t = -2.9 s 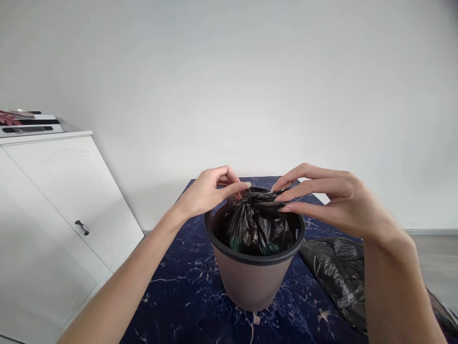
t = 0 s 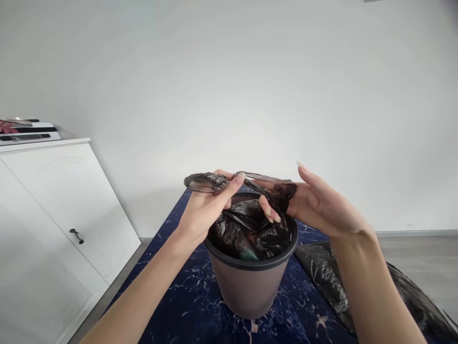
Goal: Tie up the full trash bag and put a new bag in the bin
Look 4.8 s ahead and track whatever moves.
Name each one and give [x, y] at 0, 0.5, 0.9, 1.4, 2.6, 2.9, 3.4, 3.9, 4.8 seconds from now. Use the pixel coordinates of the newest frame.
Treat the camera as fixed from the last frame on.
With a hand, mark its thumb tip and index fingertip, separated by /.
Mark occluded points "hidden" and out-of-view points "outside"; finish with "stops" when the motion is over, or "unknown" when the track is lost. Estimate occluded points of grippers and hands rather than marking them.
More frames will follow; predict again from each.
full black trash bag: [249, 230] [249, 233] [248, 238] [248, 230] [249, 238] [249, 240] [251, 237] [252, 232] [247, 235]
left hand: [245, 177]/[237, 189] [246, 175]/[243, 181] [254, 186]/[251, 191] [233, 168]/[232, 194] [242, 221]/[217, 164] [251, 231]/[236, 208] [238, 219]/[245, 209] [240, 211]/[232, 196] [234, 210]/[237, 215]
right hand: [290, 169]/[253, 196] [265, 198]/[271, 219] [246, 214]/[270, 228] [261, 174]/[256, 196] unknown

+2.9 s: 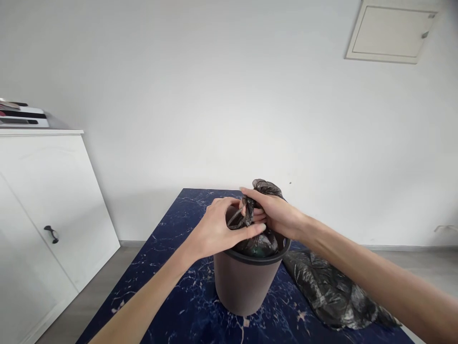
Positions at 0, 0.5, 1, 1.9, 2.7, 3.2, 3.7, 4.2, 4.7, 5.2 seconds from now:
left hand: [261, 232]/[244, 213] [248, 222]/[253, 215] [252, 215]/[244, 203] [248, 215]/[247, 219] [248, 215]/[248, 221] [259, 220]/[247, 202] [253, 223]/[244, 226] [258, 241]/[252, 245] [248, 231]/[252, 227] [253, 228]/[251, 230]
right hand: [237, 188]/[247, 213] [262, 225]/[251, 226] [276, 217]/[262, 212] [275, 223]/[252, 217] [258, 199]/[252, 227] [257, 203]/[265, 227] [265, 195]/[253, 213] [260, 244]/[255, 231] [265, 233]/[263, 225] [277, 211]/[266, 219]

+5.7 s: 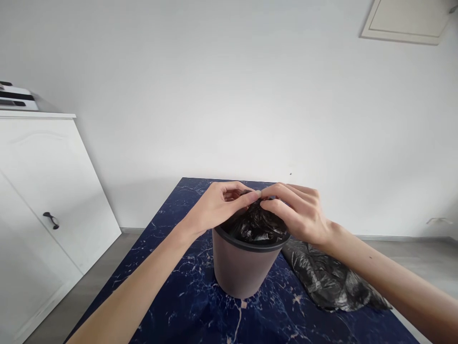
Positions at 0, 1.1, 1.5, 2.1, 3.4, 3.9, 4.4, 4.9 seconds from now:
full black trash bag: [256, 226] [264, 226] [262, 229] [254, 222] [253, 205] [299, 202] [319, 201] [304, 205]
left hand: [261, 195]/[259, 202] [263, 190]/[257, 186] [267, 205]/[264, 207] [240, 187]/[232, 182] [200, 219]/[200, 228] [202, 225]/[201, 230] [204, 227]/[203, 229] [206, 226]/[204, 228]
right hand: [274, 198]/[264, 210] [278, 221]/[267, 225] [275, 219]/[266, 223] [288, 223]/[273, 229] [259, 170]/[259, 172] unknown

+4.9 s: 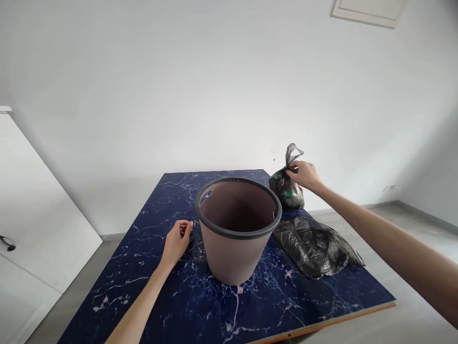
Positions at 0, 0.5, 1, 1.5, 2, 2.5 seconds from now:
empty black bin liner: [315, 247] [315, 247] [315, 247] [315, 247] [331, 244] [332, 252]
right hand: [283, 170]/[287, 169] [260, 187]/[262, 184] [263, 203]/[258, 190] [293, 255]/[293, 234] [292, 266]/[292, 245] [278, 279]/[281, 253]

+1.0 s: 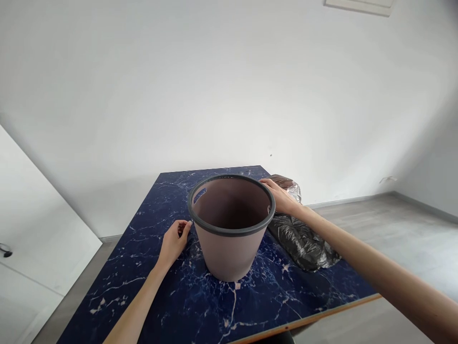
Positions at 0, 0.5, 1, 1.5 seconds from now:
empty black bin liner: [304, 242] [304, 242] [324, 238] [323, 246]
right hand: [259, 199]/[254, 186] [289, 249]/[290, 229] [289, 261]/[288, 239] [275, 274]/[278, 248]

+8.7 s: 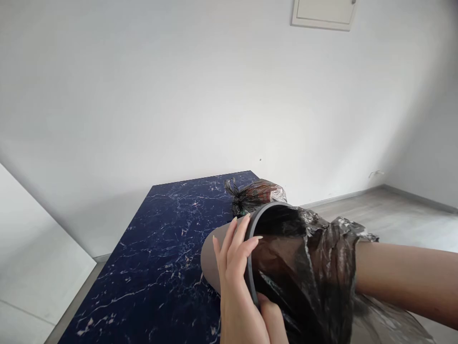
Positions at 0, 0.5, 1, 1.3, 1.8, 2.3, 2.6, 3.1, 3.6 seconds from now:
empty black bin liner: hidden hidden [239, 211] [229, 209] [224, 224] [215, 248] [203, 244] [203, 202] [206, 206]
mauve bin with dark rim: [240, 256] [225, 234] [213, 238] stops
left hand: [249, 251]/[256, 222] [205, 239]/[195, 212] [181, 222]/[169, 204] [179, 213]/[168, 201] [227, 226]/[204, 182] [190, 207]/[191, 208] [172, 181]/[168, 186] [178, 179]/[172, 180] [164, 189]/[167, 191]

